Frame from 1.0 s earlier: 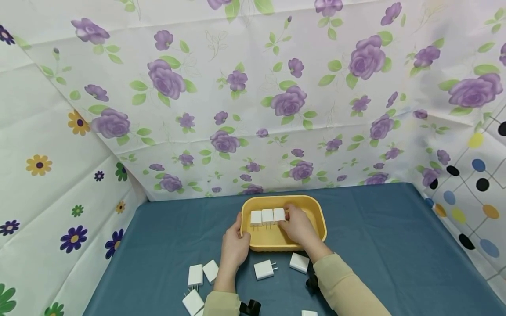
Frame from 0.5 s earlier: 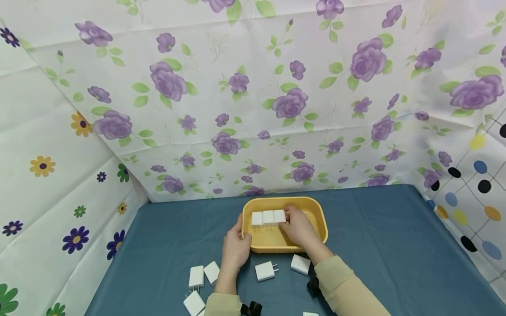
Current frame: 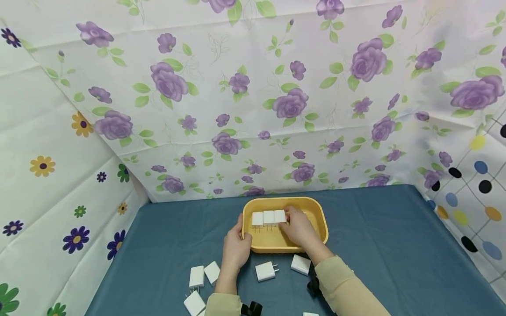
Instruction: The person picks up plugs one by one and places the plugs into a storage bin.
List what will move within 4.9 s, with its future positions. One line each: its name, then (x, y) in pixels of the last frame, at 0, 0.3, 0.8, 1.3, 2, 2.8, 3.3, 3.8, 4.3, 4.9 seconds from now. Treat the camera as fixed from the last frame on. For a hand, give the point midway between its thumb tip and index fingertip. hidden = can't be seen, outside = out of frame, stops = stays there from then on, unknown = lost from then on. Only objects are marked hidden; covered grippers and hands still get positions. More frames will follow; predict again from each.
right hand: (278, 215) (279, 214) (279, 214) (279, 212) (286, 207) (332, 245) (331, 268) (332, 266) (335, 270) (340, 265)

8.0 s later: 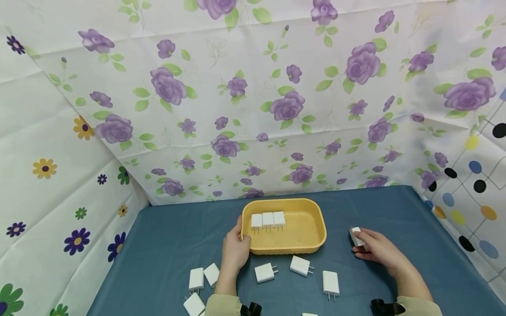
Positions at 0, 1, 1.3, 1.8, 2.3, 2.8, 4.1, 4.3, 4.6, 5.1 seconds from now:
white plug: (357, 238) (320, 221) (299, 223) (296, 219) (294, 220) (293, 219) (290, 218) stops
right hand: (350, 227) (314, 211) (293, 215) (290, 214) (288, 215) (289, 217) (286, 216) (286, 216) (286, 216) (290, 206)

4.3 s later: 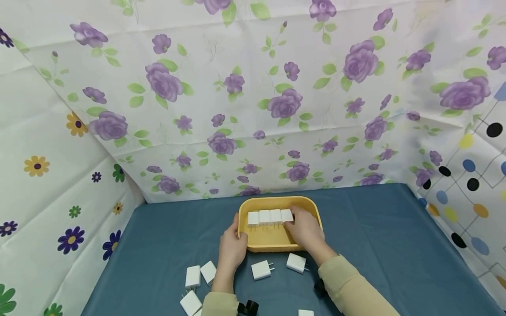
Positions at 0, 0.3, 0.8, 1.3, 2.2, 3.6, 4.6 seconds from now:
right hand: (283, 214) (282, 214) (287, 204) (304, 243) (287, 261) (287, 259) (288, 250)

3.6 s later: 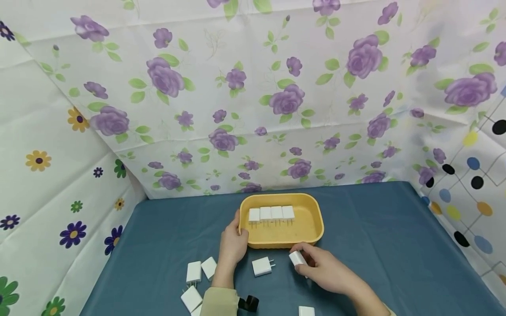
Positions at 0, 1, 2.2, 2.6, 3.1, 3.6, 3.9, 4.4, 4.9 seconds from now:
white plug: (298, 260) (299, 256) (301, 216) (299, 217) (298, 216) (301, 216) (299, 212) stops
right hand: (288, 256) (289, 248) (294, 216) (297, 223) (297, 221) (294, 233) (292, 234) (291, 234) (288, 228)

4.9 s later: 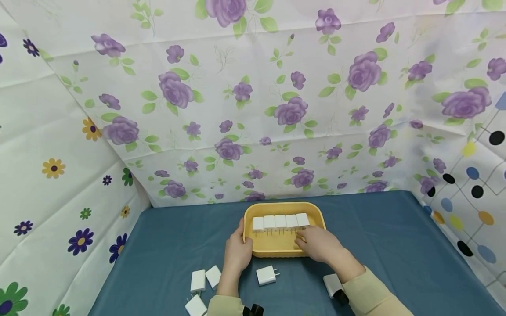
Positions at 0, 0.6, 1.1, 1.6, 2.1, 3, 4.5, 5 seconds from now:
right hand: (292, 236) (292, 233) (309, 263) (315, 272) (318, 275) (321, 274) (325, 274) (318, 272)

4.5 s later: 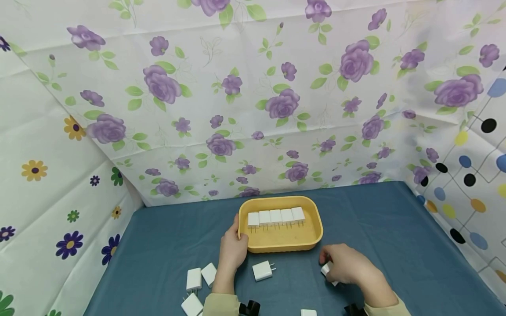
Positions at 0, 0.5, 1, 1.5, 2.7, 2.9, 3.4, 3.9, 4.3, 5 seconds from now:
white plug: (328, 273) (323, 271) (305, 259) (278, 230) (265, 234) (263, 236) (255, 238) stops
right hand: (320, 267) (313, 266) (294, 252) (271, 224) (256, 232) (254, 232) (257, 238) (261, 241) stops

